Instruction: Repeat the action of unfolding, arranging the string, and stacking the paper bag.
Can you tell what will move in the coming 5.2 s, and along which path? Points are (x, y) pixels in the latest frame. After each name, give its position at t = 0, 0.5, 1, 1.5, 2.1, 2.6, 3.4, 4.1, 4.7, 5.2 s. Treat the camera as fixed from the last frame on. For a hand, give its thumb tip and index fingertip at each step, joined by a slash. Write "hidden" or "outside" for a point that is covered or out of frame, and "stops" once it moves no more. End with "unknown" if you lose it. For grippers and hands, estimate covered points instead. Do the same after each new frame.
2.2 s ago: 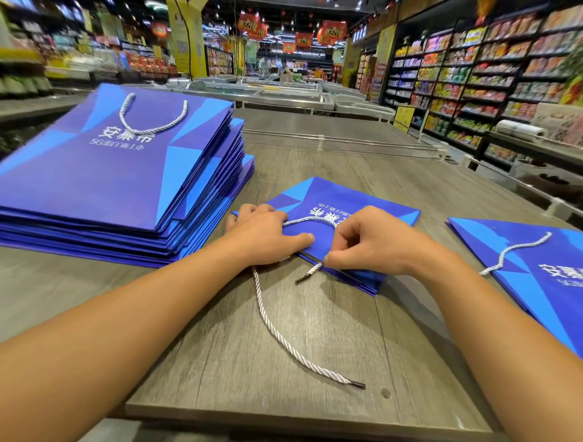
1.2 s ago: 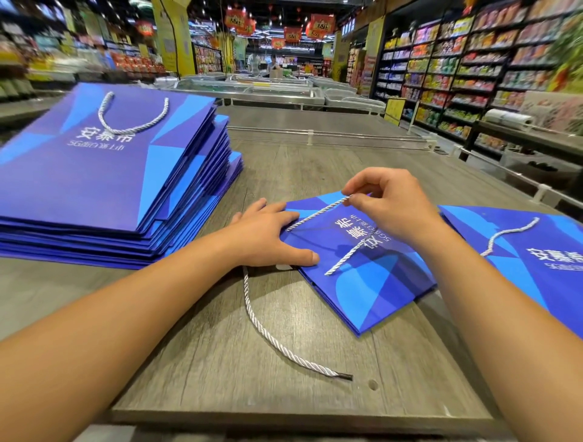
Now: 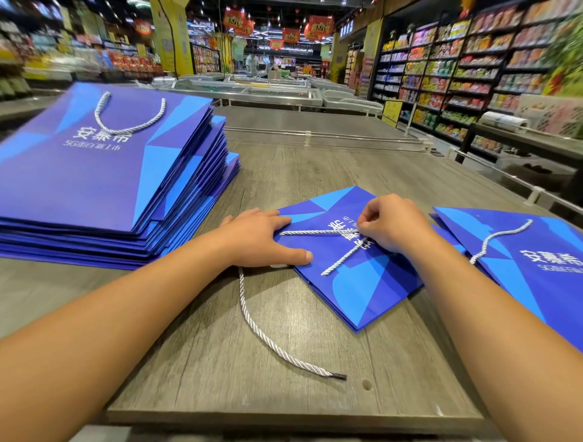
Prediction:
blue paper bag with rope handles: (351, 248) (321, 216) (319, 202) (337, 184) (339, 119) (327, 206) (335, 210) (327, 219) (329, 215) (336, 218)
left hand: (314, 259)/(291, 219) (291, 223)/(265, 219) (284, 220)/(262, 209) (306, 223)/(290, 192) (264, 160)/(266, 170) (299, 213)/(307, 228) (282, 207)/(283, 218) (293, 218)/(287, 228) (288, 202)/(288, 205) (291, 246)/(296, 233)
right hand: (365, 223)/(363, 228) (362, 220)/(378, 221) (361, 211)/(378, 182) (376, 178)/(380, 162) (336, 164)/(386, 101) (319, 224)/(329, 203) (295, 274)/(296, 271) (338, 195)/(342, 195) (311, 217)/(313, 223) (319, 213)/(320, 216)

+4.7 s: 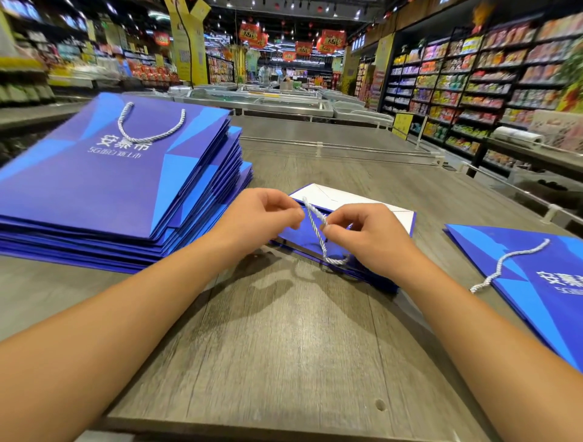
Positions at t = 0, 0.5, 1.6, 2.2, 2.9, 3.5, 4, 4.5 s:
blue paper bag with rope handles: (342, 228) (348, 231) (347, 227) (357, 229) (357, 235) (357, 239) (346, 243) (347, 248)
left hand: (301, 213)/(301, 216) (303, 257)/(308, 244) (308, 232)/(301, 239) (321, 230)/(312, 227) (310, 214)/(297, 214) (309, 242)/(300, 228) (317, 243)/(294, 225) (326, 239)/(302, 228)
right hand: (323, 229)/(325, 235) (331, 225)/(333, 228) (325, 243)/(315, 241) (333, 219)/(322, 220) (321, 223)/(311, 221) (307, 282)/(324, 261) (351, 207)/(349, 202) (335, 202)/(327, 177)

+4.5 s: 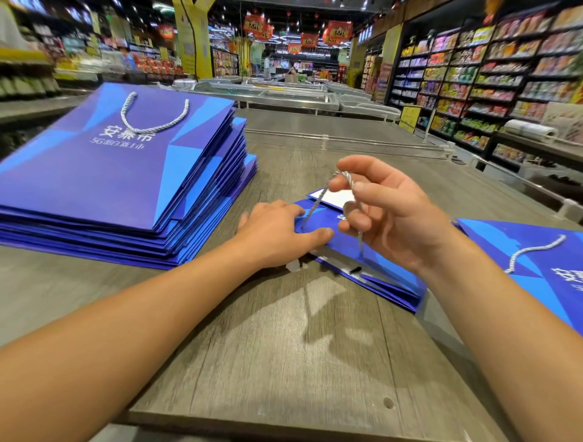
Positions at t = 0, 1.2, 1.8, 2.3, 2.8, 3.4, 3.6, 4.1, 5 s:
blue paper bag with rope handles: (355, 242) (358, 248) (344, 225) (325, 207) (333, 192) (325, 179) (319, 177) (354, 139) (334, 247)
left hand: (333, 233)/(308, 221) (318, 261)/(298, 221) (314, 236)/(286, 231) (302, 232)/(282, 210) (294, 207)/(281, 186) (252, 145)/(251, 159) (239, 136)/(243, 154) (280, 172)/(273, 146) (308, 251)/(291, 221)
right hand: (344, 193)/(336, 168) (368, 211)/(367, 213) (378, 193)/(380, 212) (383, 215)/(390, 199) (391, 198)/(389, 195) (391, 196)/(387, 193) (389, 190)/(381, 194) (446, 144)/(422, 159) (360, 229)/(349, 208)

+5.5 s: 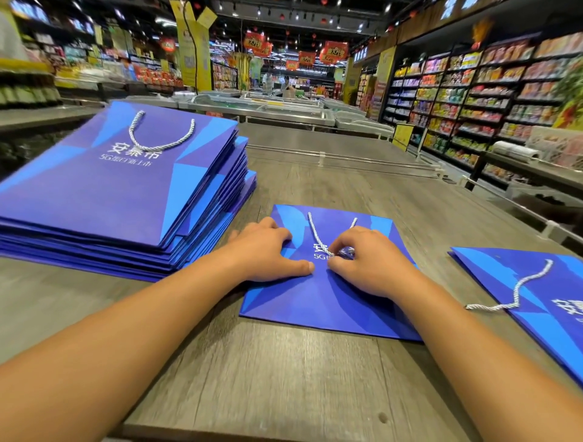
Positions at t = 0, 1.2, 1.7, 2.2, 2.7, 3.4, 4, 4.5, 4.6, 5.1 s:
blue paper bag with rope handles: (330, 272) (337, 269) (338, 249) (342, 221) (319, 142) (134, 167) (135, 173) (117, 164) stops
left hand: (315, 266)/(292, 238) (311, 268)/(293, 216) (288, 225)/(262, 182) (277, 197)/(266, 155) (231, 155)/(214, 114) (72, 184)/(62, 157) (68, 185)/(70, 159) (134, 204)/(129, 162) (174, 211)/(170, 169) (450, 304)/(422, 242)
right hand: (330, 255)/(329, 247) (388, 242)/(391, 233) (433, 237)/(430, 225) (412, 227)/(439, 216) (399, 165)/(427, 149) (148, 194)/(182, 168) (148, 207)/(183, 176) (174, 206)/(206, 166) (208, 215)/(238, 175) (509, 321)/(535, 285)

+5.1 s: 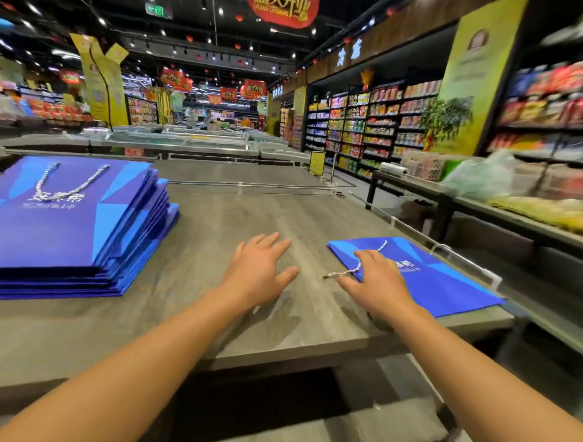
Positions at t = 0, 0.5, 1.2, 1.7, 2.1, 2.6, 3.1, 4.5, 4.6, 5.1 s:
blue paper bag with rope handles: (410, 272) (381, 269) (289, 255) (273, 260) (250, 264) (251, 256) (254, 264) (253, 265) (252, 264) (244, 260)
left hand: (297, 266)/(289, 236) (323, 276)/(313, 245) (247, 255)/(237, 258) (271, 283)/(255, 295) (231, 285)/(226, 276) (239, 258)/(234, 252) (241, 246)/(236, 256) (237, 247)/(239, 250) (240, 252)/(243, 253) (252, 262)/(255, 263)
right hand: (338, 273)/(355, 252) (362, 289)/(368, 288) (337, 274)/(328, 271) (304, 276)/(312, 280) (306, 270)/(312, 272) (267, 249)/(257, 249) (244, 244)/(243, 239) (252, 279)/(250, 264) (256, 287)/(248, 264) (254, 287)/(243, 265)

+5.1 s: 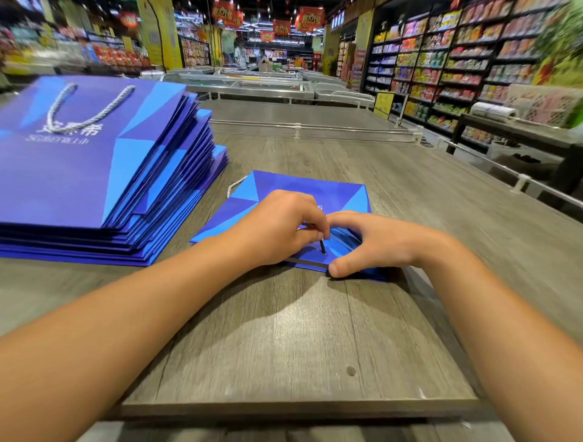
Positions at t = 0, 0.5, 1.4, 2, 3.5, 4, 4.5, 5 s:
blue paper bag with rope handles: (301, 221) (299, 220) (299, 220) (299, 220) (287, 212) (276, 212) (289, 217) (313, 230)
left hand: (323, 234)/(327, 234) (326, 235)/(328, 237) (324, 232)/(326, 234) (327, 240)/(327, 245) (295, 219)/(284, 225) (313, 227)/(315, 229) (271, 208)/(269, 214) (296, 259)/(299, 220)
right hand: (327, 275)/(308, 235) (333, 277)/(309, 236) (333, 268)/(312, 241) (329, 264)/(309, 241) (324, 212)/(321, 213) (336, 244)/(344, 248) (330, 225)/(343, 244) (345, 202)/(350, 212)

